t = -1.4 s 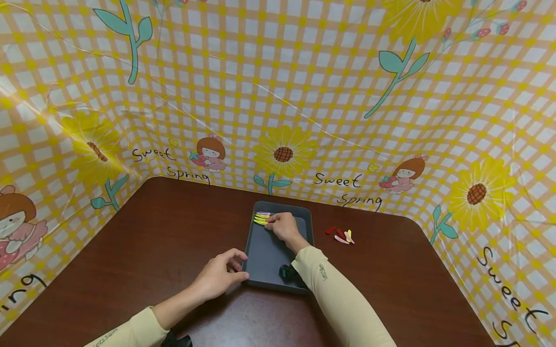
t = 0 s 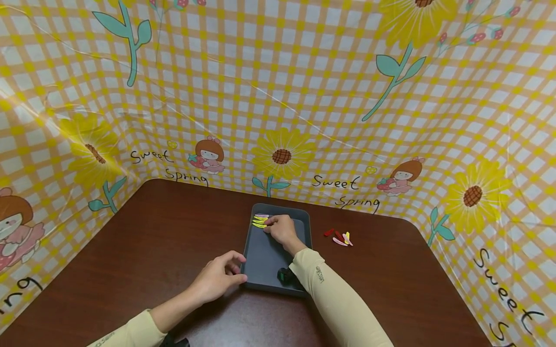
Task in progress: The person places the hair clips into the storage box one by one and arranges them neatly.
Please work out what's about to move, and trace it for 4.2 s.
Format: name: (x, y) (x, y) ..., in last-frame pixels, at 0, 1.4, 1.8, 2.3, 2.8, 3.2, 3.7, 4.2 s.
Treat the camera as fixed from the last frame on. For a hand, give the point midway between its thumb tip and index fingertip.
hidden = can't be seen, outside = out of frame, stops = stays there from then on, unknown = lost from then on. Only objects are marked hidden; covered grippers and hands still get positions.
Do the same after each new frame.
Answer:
right hand: (279, 225) (295, 218) (306, 217) (322, 220) (339, 221) (349, 222) (358, 225) (361, 230)

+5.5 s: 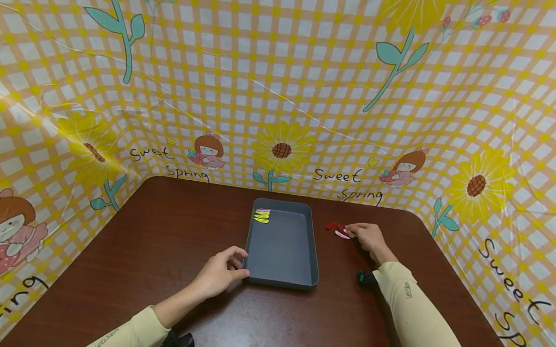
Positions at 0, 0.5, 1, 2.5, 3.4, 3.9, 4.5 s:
right hand: (361, 226) (359, 228) (363, 232) (370, 237) stops

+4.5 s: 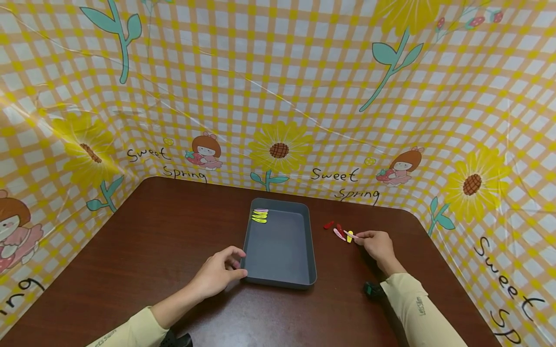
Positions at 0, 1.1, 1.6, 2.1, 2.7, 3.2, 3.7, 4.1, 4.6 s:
pink hair clip: (351, 235) (353, 228) (348, 221) (340, 215) (326, 210) (311, 206) (296, 207) (287, 208) (277, 212)
right hand: (368, 238) (370, 232) (365, 224) (358, 218) (346, 212) (331, 209) (316, 209) (307, 210) (297, 213)

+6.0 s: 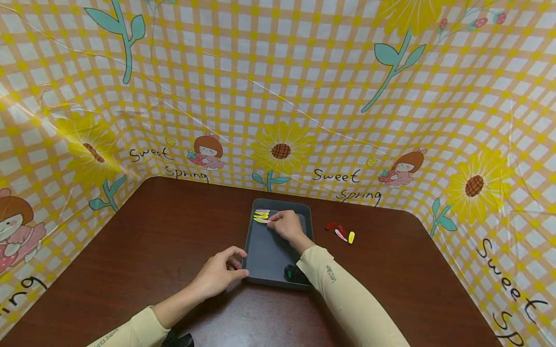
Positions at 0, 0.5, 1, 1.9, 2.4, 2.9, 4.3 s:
right hand: (283, 222) (281, 224) (280, 225) (280, 225) (283, 223) (296, 218) (341, 214)

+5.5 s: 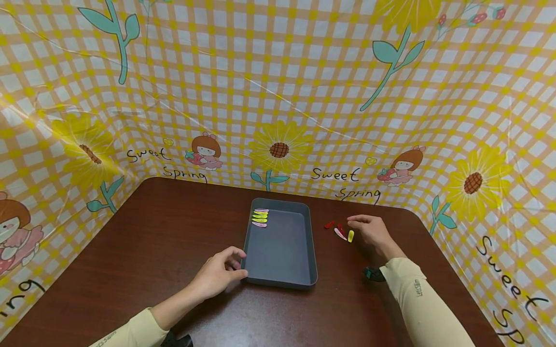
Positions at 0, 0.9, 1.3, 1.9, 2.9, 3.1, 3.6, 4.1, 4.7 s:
right hand: (362, 220) (363, 226) (364, 227) (367, 234) stops

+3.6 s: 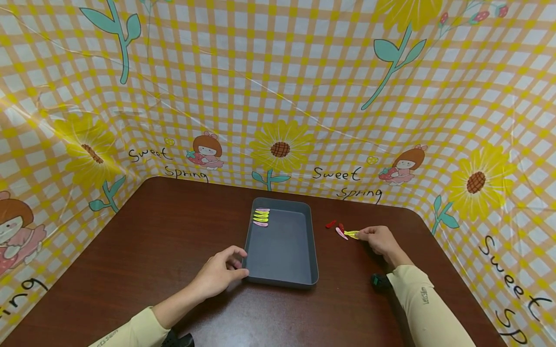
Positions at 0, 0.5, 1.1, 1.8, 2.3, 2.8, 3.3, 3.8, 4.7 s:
yellow hair clip: (352, 232) (353, 232) (354, 233) (354, 233) (356, 231) (354, 224) (343, 214) (330, 207) (306, 202)
right hand: (370, 234) (373, 231) (372, 232) (372, 233) (373, 231) (372, 225) (362, 216) (349, 209) (326, 202)

